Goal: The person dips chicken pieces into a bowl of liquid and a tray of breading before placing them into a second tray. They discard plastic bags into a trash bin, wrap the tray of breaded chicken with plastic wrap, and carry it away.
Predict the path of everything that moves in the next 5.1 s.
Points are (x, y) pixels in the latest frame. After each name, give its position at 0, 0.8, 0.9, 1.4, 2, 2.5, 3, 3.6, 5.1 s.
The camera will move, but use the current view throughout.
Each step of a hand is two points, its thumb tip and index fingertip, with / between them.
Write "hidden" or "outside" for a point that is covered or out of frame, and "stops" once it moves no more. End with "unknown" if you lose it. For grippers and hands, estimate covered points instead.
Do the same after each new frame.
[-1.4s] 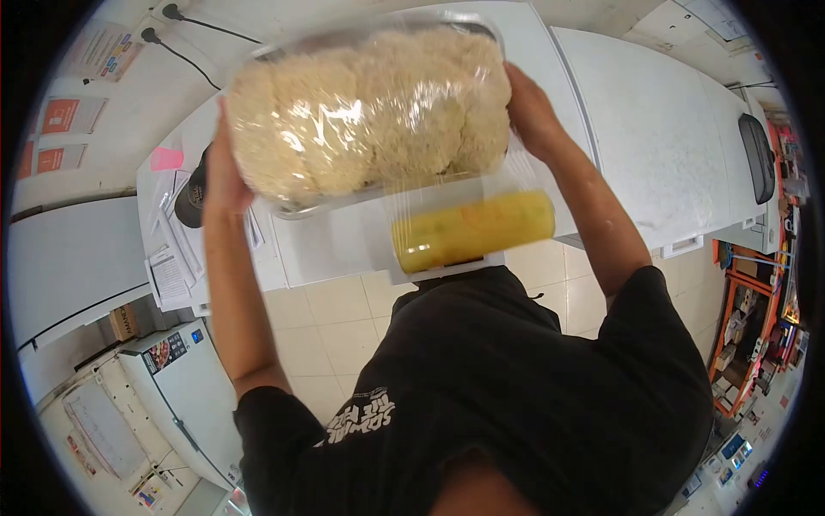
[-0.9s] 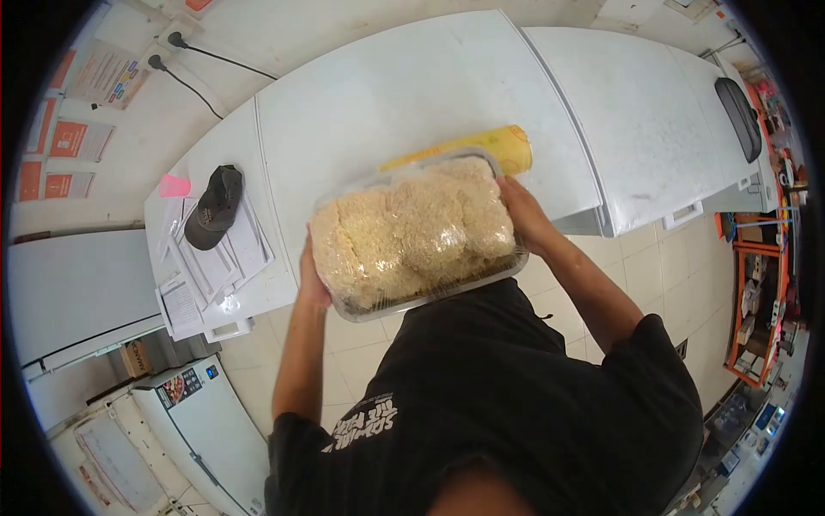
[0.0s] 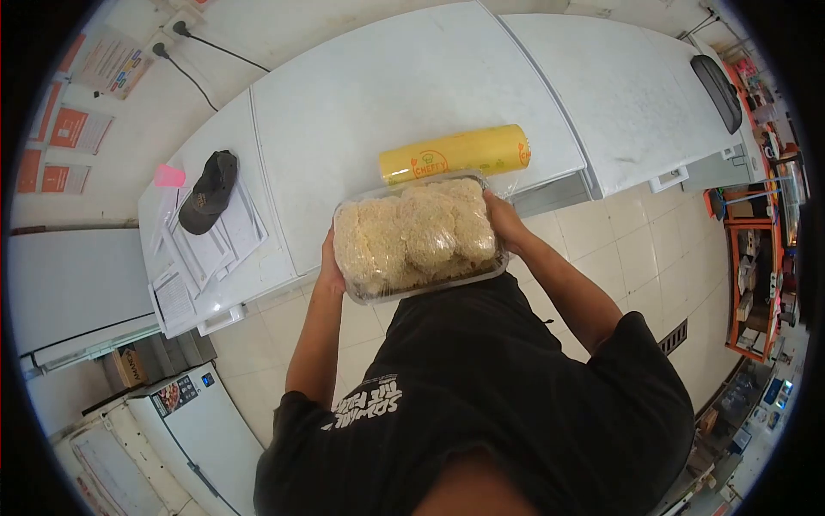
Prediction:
tray of breaded chicken: (419, 237) (403, 148) stops
yellow roll of plastic wrap: (454, 155) (454, 155) (428, 71) (425, 65) (477, 124) (488, 208) (493, 213) (498, 216) (506, 36)
left hand: (337, 220)/(365, 213) (332, 140)/(357, 139) (331, 138)/(354, 140) (375, 61)/(374, 79) (417, 113)/(415, 113) (467, 148)/(461, 150) (529, 168)/(529, 168) (524, 177)/(522, 176) (521, 180)/(520, 180)
right hand: (487, 192)/(473, 201) (481, 74)/(492, 80) (481, 62)/(496, 67) (472, 40)/(468, 52) (544, 79)/(532, 90) (534, 163)/(534, 168) (535, 171)/(539, 173) (541, 193)/(558, 189) (496, 0)/outside

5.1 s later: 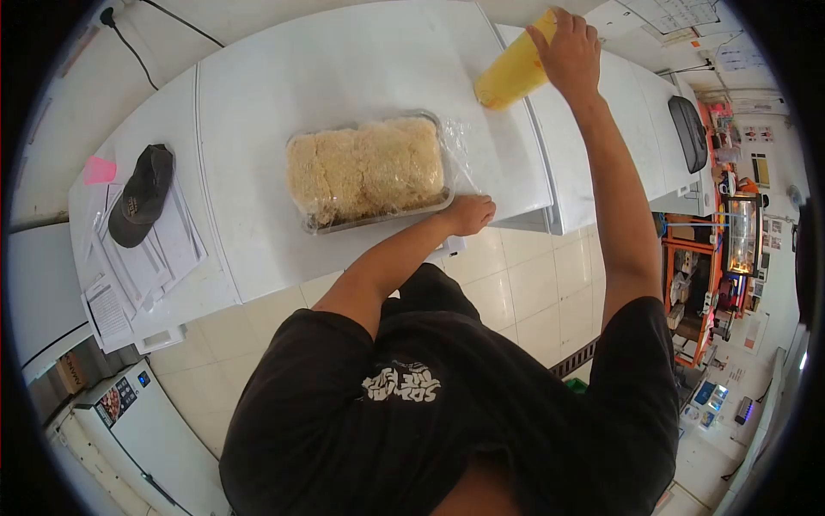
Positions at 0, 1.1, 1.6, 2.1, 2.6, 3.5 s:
tray of breaded chicken: (367, 172) (379, 176) (379, 162) (372, 151) (353, 160) (270, 470)
left hand: (491, 218)/(489, 216) (424, 134)/(422, 132) (440, 128)/(416, 122) (422, 79)/(409, 101) (259, 171)/(280, 175) outside
right hand: (533, 30)/(550, 19) (443, 186)/(440, 197) (453, 168)/(442, 184) (447, 142)/(418, 145) (437, 138)/(411, 145) (249, 430)/(241, 426)

